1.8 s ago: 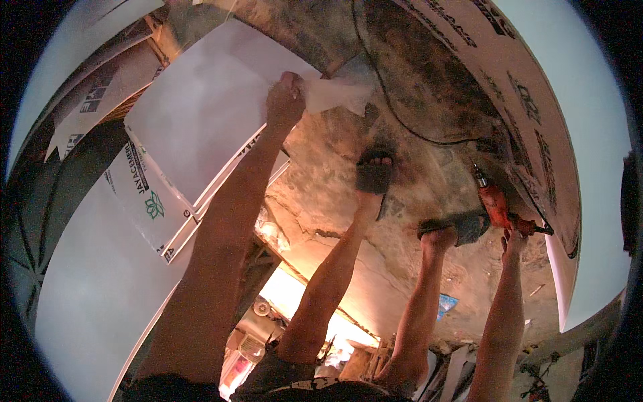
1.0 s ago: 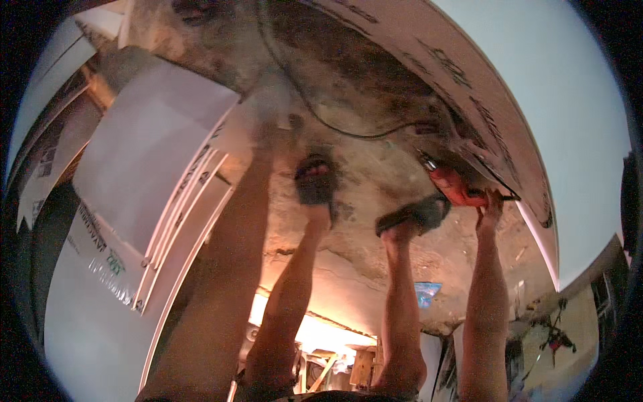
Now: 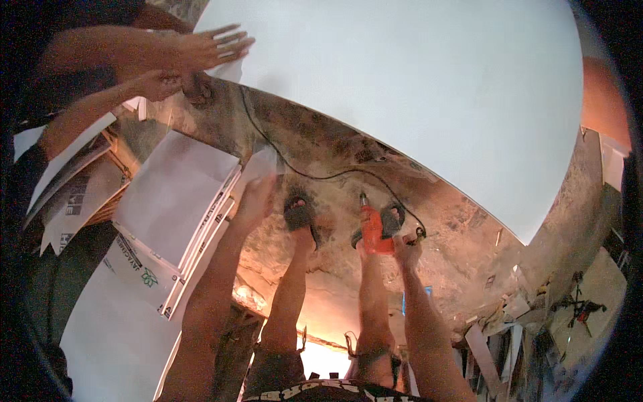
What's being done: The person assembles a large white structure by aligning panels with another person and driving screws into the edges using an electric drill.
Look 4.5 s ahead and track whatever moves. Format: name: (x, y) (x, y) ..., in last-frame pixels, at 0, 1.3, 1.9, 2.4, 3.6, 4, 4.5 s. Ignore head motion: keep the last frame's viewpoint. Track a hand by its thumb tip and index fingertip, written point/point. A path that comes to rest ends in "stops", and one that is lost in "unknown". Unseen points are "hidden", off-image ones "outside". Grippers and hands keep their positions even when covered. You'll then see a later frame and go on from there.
orange corded electric drill: (373, 227) (362, 298) (406, 296) (511, 241) (275, 193) (236, 154) (222, 73)
left hand: (270, 175)/(272, 194) (345, 279)/(362, 269) (402, 293)/(379, 268) (339, 64)/(319, 59) (196, 167)/(204, 158) (167, 171)/(176, 160) (179, 130)/(188, 119)
right hand: (399, 236)/(404, 244) (397, 327)/(379, 332) (403, 329)/(408, 301) (505, 281)/(502, 266) (299, 286)/(305, 244) (259, 244)/(259, 189) (223, 110)/(239, 93)

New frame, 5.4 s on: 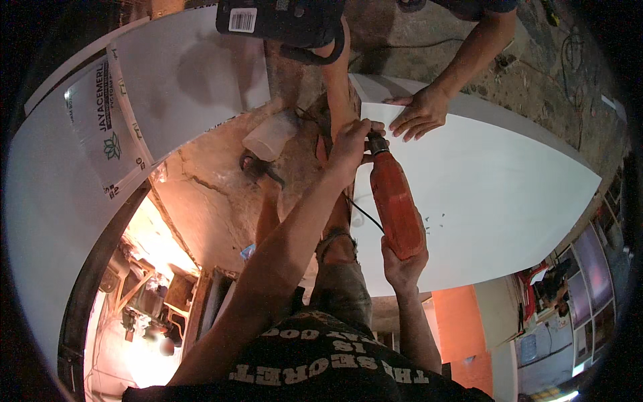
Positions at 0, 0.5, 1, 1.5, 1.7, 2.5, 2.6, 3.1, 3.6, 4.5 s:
orange corded electric drill: (396, 203) (396, 197) (397, 195) (400, 191) (401, 190) (399, 183) (407, 184) (422, 184) (413, 181) (390, 178)
left hand: (368, 123)/(382, 128) (367, 120)/(379, 130) (365, 119)/(377, 129) (371, 115)/(385, 126) (367, 115)/(383, 122) (359, 122)/(358, 119) (359, 121)/(362, 118) (370, 138)/(369, 126) (349, 129)/(361, 111) (364, 127)/(362, 122)
right hand: (385, 237)/(411, 212) (388, 233)/(413, 205) (388, 231)/(413, 203) (391, 229)/(420, 198) (393, 229)/(421, 196) (399, 226)/(421, 184) (404, 225)/(422, 193) (417, 227)/(432, 210) (409, 223)/(436, 181) (397, 219)/(420, 175)

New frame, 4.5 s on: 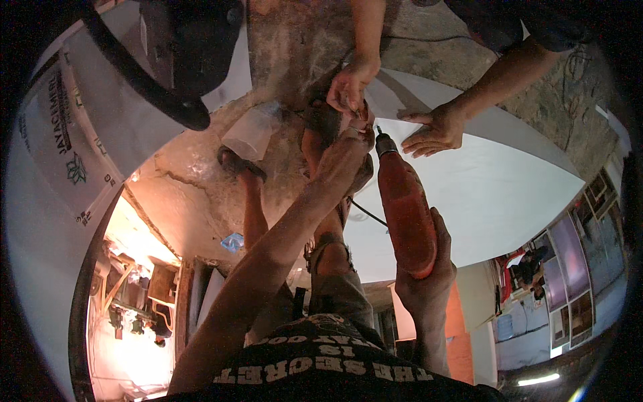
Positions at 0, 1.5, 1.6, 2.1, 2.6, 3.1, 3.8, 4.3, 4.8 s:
orange corded electric drill: (407, 211) (352, 282) (340, 289) (309, 299) (341, 298) (346, 294) (366, 272) (387, 255) (386, 251)
left hand: (374, 139)/(371, 129) (342, 207)/(345, 198) (330, 213)/(330, 207) (389, 211)/(394, 204) (353, 238)/(353, 232) (331, 255)/(335, 253) (354, 221)/(362, 223) (365, 180)/(363, 167) (360, 191)/(363, 179)
right hand: (410, 253)/(439, 212) (336, 304)/(342, 296) (325, 307)/(331, 299) (299, 315)/(307, 307) (329, 313)/(334, 306) (337, 312)/(342, 302) (347, 295)/(357, 282) (365, 280)/(381, 263) (367, 277)/(380, 263)

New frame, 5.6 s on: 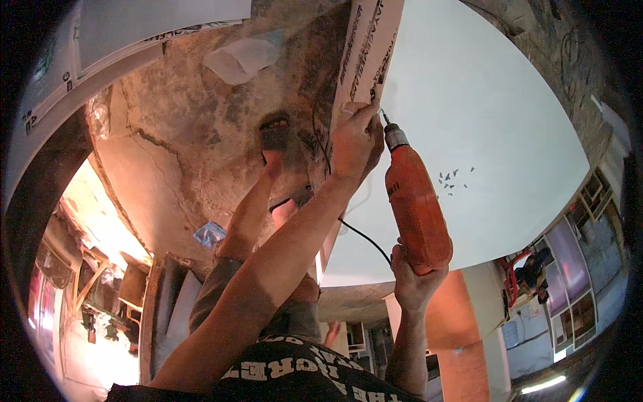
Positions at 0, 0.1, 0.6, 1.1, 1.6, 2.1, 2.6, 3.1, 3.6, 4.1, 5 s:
orange corded electric drill: (417, 206) (416, 206) (415, 200) (410, 194) (408, 184) (374, 229) (319, 289) (320, 297) (297, 287) (290, 291) (293, 292)
small black screw: hidden hidden hidden hidden hidden hidden hidden hidden (273, 251) (284, 252) (301, 253)
left hand: (373, 116)/(375, 103) (373, 117)/(375, 103) (374, 120)/(374, 104) (373, 120)/(373, 110) (376, 125)/(371, 113) (336, 171)/(339, 163) (402, 152)/(404, 142) (358, 194)/(351, 182) (273, 254)/(274, 247) (284, 246)/(286, 238) (297, 254)/(296, 251)
right hand: (402, 249)/(422, 233) (403, 248)/(431, 222) (410, 239)/(444, 201) (412, 239)/(439, 194) (421, 222)/(441, 171) (363, 258)/(393, 231) (303, 309)/(311, 299) (304, 315)/(313, 302) (279, 304)/(285, 290) (271, 309)/(280, 294) (278, 307)/(283, 292)

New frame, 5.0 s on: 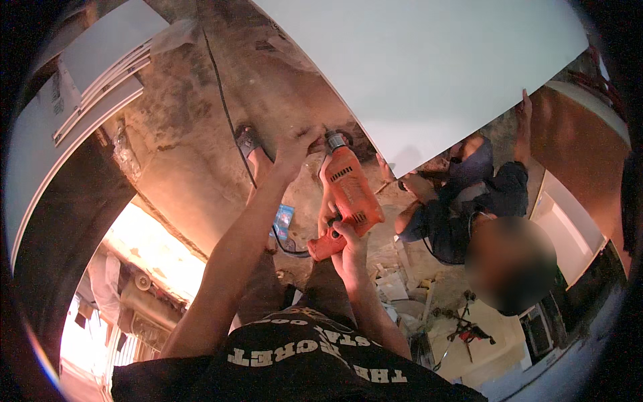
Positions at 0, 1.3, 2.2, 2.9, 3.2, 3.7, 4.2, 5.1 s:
orange corded electric drill: (350, 191) (371, 177) (370, 173) (360, 60) (337, 17) outside outside (293, 3)
small black screw: (325, 128) hidden hidden hidden hidden hidden hidden outside
left hand: (317, 129)/(320, 132) (337, 110)/(342, 112) (338, 107)/(340, 106) (304, 33)/(313, 29) (288, 14)/(296, 8) (273, 4)/outside (274, 6)/(283, 1) (269, 14)/(284, 0)
right hand: (336, 225)/(341, 204) (361, 214)/(373, 189) (361, 211)/(373, 188) (379, 108)/(382, 64) (355, 52)/(361, 19) (316, 2)/outside outside outside

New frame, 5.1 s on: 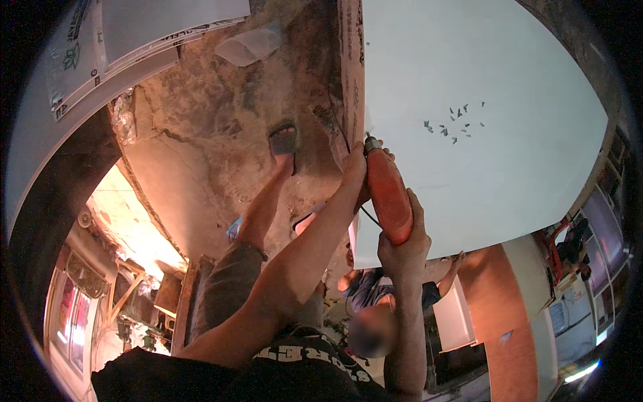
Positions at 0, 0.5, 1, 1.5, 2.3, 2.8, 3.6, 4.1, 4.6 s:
orange corded electric drill: (388, 195) (386, 190) (366, 178) (345, 165) (301, 258) (311, 279) (314, 264) (352, 266) (380, 258)
small black screw: (368, 134) (368, 132) hidden hidden (347, 122) hidden hidden hidden hidden
left hand: (361, 139)/(380, 142) (351, 136)/(369, 138) (336, 140)/(354, 141) (321, 118)/(334, 124) (399, 105)/(398, 100) (400, 80)/(396, 74) (312, 195)/(315, 193) (345, 202)/(349, 200) (368, 202)/(372, 201)
right hand: (392, 231)/(411, 193) (392, 223)/(410, 187) (379, 219)/(398, 177) (361, 212)/(390, 174) (288, 288)/(317, 264) (299, 296)/(312, 283) (300, 287)/(319, 272) (341, 288)/(357, 277) (371, 281)/(384, 270)

